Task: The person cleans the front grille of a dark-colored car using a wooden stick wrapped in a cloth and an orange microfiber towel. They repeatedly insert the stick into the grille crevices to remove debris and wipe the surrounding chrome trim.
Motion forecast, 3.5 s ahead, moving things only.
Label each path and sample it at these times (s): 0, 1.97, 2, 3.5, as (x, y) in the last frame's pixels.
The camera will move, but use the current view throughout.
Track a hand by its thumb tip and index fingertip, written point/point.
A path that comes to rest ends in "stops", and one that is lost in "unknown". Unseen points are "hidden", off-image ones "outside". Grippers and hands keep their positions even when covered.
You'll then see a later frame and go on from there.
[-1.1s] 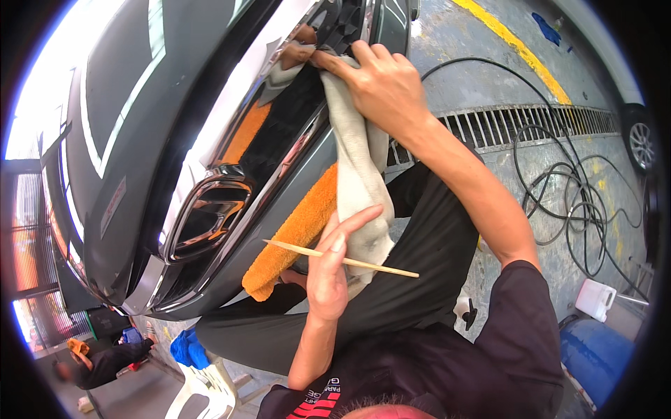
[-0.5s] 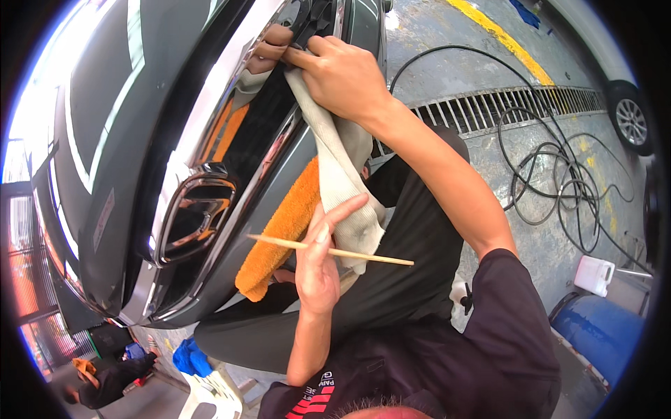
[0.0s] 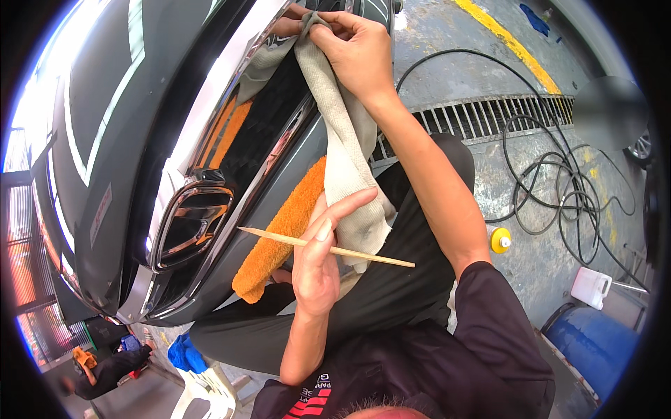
pointed wooden stick: (327, 247) (331, 247) (331, 248) (344, 252)
right hand: (315, 30)/(315, 18) (300, 37)/(308, 23) (300, 37)/(308, 24) (303, 21)/(309, 15)

